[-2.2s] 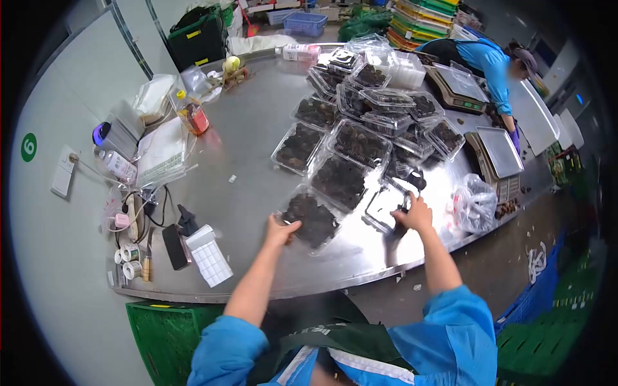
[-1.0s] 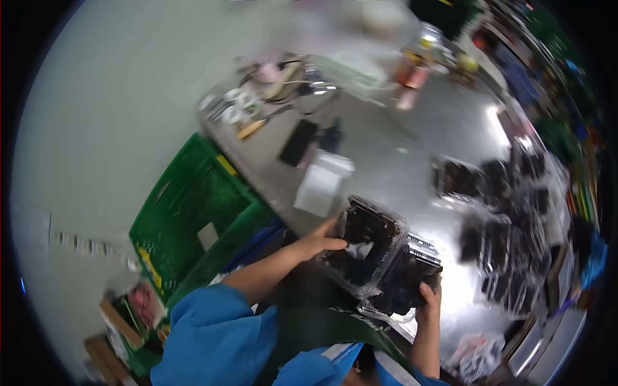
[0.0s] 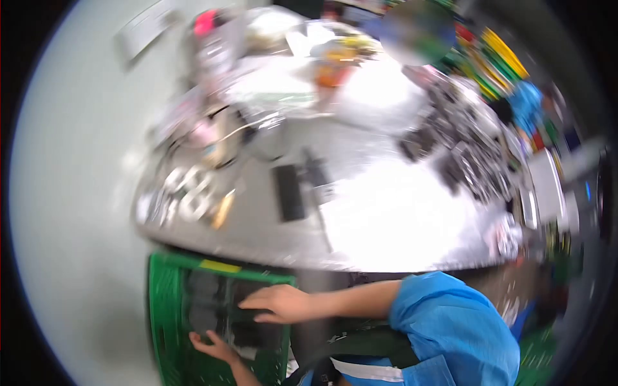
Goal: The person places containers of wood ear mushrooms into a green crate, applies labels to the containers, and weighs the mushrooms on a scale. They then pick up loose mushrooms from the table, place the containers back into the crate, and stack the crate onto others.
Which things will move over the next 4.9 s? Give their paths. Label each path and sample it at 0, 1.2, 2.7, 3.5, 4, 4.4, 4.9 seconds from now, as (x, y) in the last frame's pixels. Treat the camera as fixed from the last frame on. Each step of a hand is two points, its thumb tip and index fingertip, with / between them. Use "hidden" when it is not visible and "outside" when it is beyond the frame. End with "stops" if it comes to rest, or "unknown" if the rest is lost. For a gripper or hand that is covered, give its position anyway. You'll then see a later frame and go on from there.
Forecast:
clear mushroom container: hidden (456, 168) (203, 371) stops
clear mushroom container: hidden (474, 160) (200, 345) stops
clear mushroom container: hidden (444, 224) (251, 382) outside stops
clear mushroom container: hidden (465, 232) (251, 357) stops
left hand: (217, 327)/(205, 327) (464, 162)/(454, 158) outside outside outside outside outside
right hand: (271, 312)/(258, 292) (487, 161)/(484, 164) (255, 360)/(254, 347) outside outside outside (195, 348)/(198, 340)

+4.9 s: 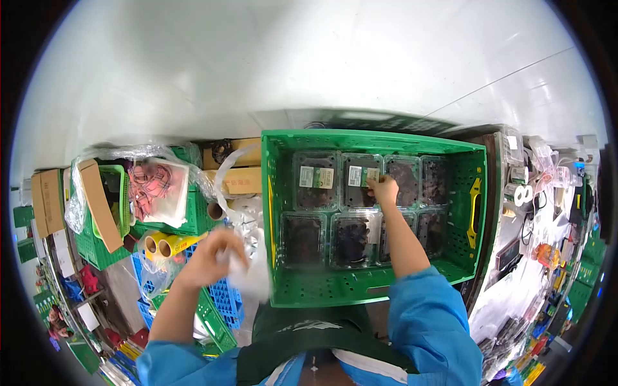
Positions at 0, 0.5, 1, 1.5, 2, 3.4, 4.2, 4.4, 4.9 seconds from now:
strip of labels: (246, 270) (282, 300) (280, 295) (289, 278) (338, 259) (325, 259) (328, 285) (362, 268) (310, 275)
left hand: (235, 272)/(239, 265) (264, 305)/(267, 299) (253, 295)/(258, 295) (289, 267)/(283, 264) (360, 261)/(358, 255) (406, 237)/(410, 234) (397, 266)/(401, 261) (418, 267)/(424, 266) (387, 279)/(398, 271)
right hand: (370, 180)/(378, 182) (277, 324)/(273, 303) (311, 234)/(322, 227) (359, 245)/(363, 247) (365, 284)/(365, 266) (450, 192)/(453, 193) (410, 237)/(415, 236) (421, 241)/(415, 235) (434, 232)/(440, 233)

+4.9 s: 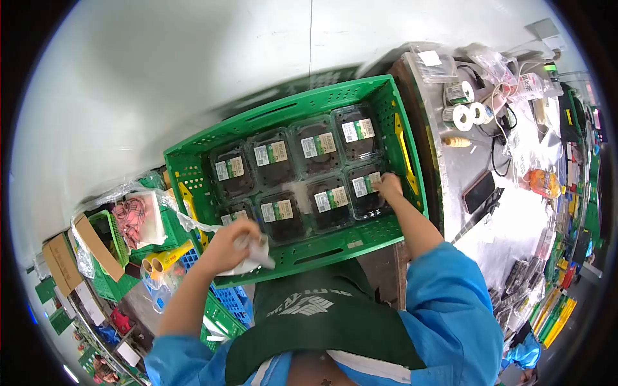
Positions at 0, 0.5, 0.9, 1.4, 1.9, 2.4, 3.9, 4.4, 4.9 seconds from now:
strip of labels: (251, 256) (231, 335) (404, 375) (433, 329) (479, 356) (479, 304) (508, 304) (490, 306) (467, 330)
clear mushroom container: hidden hidden (483, 381) (497, 333) (504, 308) (505, 272) (479, 261) stops
clear mushroom container: hidden hidden hidden (520, 319) (525, 315) (503, 289) (494, 269) stops
clear mushroom container: hidden hidden hidden hidden hidden (528, 277) (528, 277) (529, 279) (460, 322)
left hand: (250, 249)/(257, 241) (223, 317)/(223, 307) (415, 365)/(417, 366) (447, 322)/(454, 309) (492, 342)/(493, 336) (495, 285)/(495, 285) (518, 293)/(518, 291) (495, 294)/(497, 295) (471, 323)/(472, 323)
right hand: (371, 186)/(380, 185) (341, 295)/(348, 283) (404, 382)/(417, 373) (491, 317)/(491, 318) (519, 303)/(526, 311) (503, 296)/(511, 290) (513, 304)/(514, 300) (523, 290)/(524, 297) (478, 318)/(481, 313)

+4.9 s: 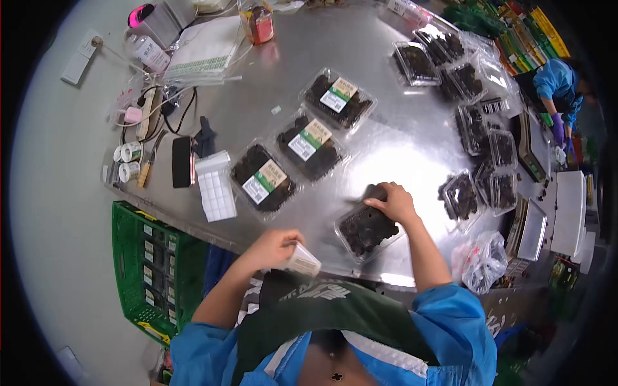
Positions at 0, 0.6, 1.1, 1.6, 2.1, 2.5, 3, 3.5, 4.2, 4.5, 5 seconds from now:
strip of labels: (301, 261) (295, 285) (267, 286) (357, 296) (353, 303) (345, 305) (414, 280) (409, 274) (389, 265) (409, 262) (385, 261)
clear mushroom container: (368, 226) (315, 242) stops
clear mushroom container: (460, 196) (460, 196) (460, 199) (377, 262) (383, 256) stops
clear mushroom container: hidden hidden (503, 194) (503, 194) (503, 194) (494, 191) (433, 217) (411, 200) (311, 163) stops
clear mushroom container: hidden hidden (503, 150) (503, 150) (503, 150) (503, 150) (503, 150) (503, 150) (483, 141) (398, 172) (379, 182)
left hand: (294, 249)/(301, 246) (288, 276)/(278, 274) (256, 284)/(262, 281) (348, 292)/(355, 287) (342, 303)/(340, 300) (335, 306)/(339, 301) (412, 270)/(411, 268) (408, 266)/(415, 258) (382, 246)/(386, 242) (410, 241)/(412, 238) (369, 251)/(364, 252)
right hand: (365, 204)/(380, 187) (312, 282)/(316, 276) (445, 194)/(461, 190) (386, 281)/(396, 249) (380, 263)/(389, 246) (500, 185)/(509, 176) (421, 285)/(419, 275) (420, 197)/(433, 169) (494, 148)/(507, 140) (431, 184)/(451, 164) (396, 191)/(397, 175)

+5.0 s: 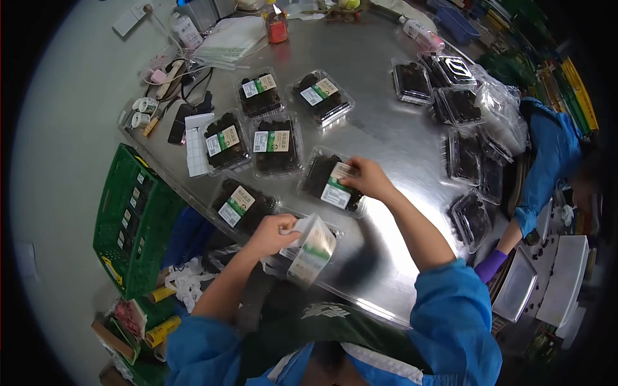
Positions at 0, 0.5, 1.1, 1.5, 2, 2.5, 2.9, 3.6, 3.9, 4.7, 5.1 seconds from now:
strip of labels: (311, 251) (302, 261) (335, 287) (313, 272) (356, 245) (316, 218) (283, 222) (368, 220) (365, 209) (378, 86) (273, 69)
clear mushroom container: (470, 220) (456, 223) (370, 270) stops
clear mushroom container: (464, 156) (464, 156) (464, 156) (464, 156) (386, 135) (366, 129) stops
clear mushroom container: (459, 105) (459, 105) (459, 105) (459, 105) (459, 105) (459, 105) (456, 103) (424, 135) stops
left hand: (296, 234)/(290, 233) (305, 242)/(306, 240) (322, 276)/(316, 274) (303, 261)/(313, 256) (370, 222)/(367, 217) (313, 185)/(302, 189) (272, 202)/(275, 197) (365, 196)/(353, 193) (351, 186)/(349, 179) (346, 81)/(335, 81) (226, 16)/(219, 31)
right hand: (341, 182)/(349, 169) (456, 221)/(472, 209) (386, 285)/(390, 284) (461, 189)/(474, 186) (378, 127)/(402, 105) (378, 137)/(382, 135) (456, 91)/(472, 90) (414, 184)/(416, 180) (429, 133)/(442, 124) (428, 78)/(432, 79) (455, 59)/(469, 68)

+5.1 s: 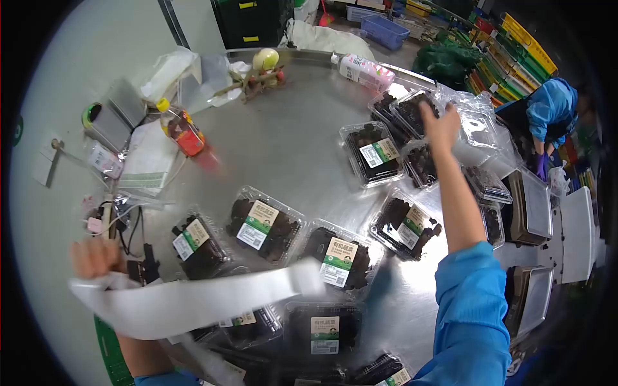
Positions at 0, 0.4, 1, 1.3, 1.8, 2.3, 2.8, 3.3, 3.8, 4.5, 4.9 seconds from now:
strip of labels: (183, 301) (211, 291) (269, 254) (236, 292) (268, 273) (321, 288) (471, 339) (485, 341) outside outside outside
clear mushroom container: (416, 112) (368, 125) (268, 186) (268, 186) (291, 185) (338, 196) (523, 308) (544, 303) stops
clear mushroom container: (492, 225) (492, 225) (492, 225) (492, 225) (492, 225) (492, 225) (492, 225) (492, 225) (448, 302) (436, 315) (436, 315)
left hand: (82, 261)/(92, 281) (209, 281)/(215, 277) (248, 261)/(230, 265) (230, 260)/(223, 255) (280, 228)/(280, 224) (357, 258)/(345, 214) (506, 344)/(523, 328) (473, 354)/(480, 350) outside (394, 385)/outside outside
right hand: (423, 105)/(443, 109) (383, 125)/(383, 118) (298, 200)/(304, 197) (293, 156)/(303, 151) (306, 174)/(327, 160) (355, 225)/(364, 221) (522, 331)/(526, 326) (517, 243)/(528, 238) (467, 305)/(479, 289) (459, 327)/(463, 315) (483, 216)/(501, 206)

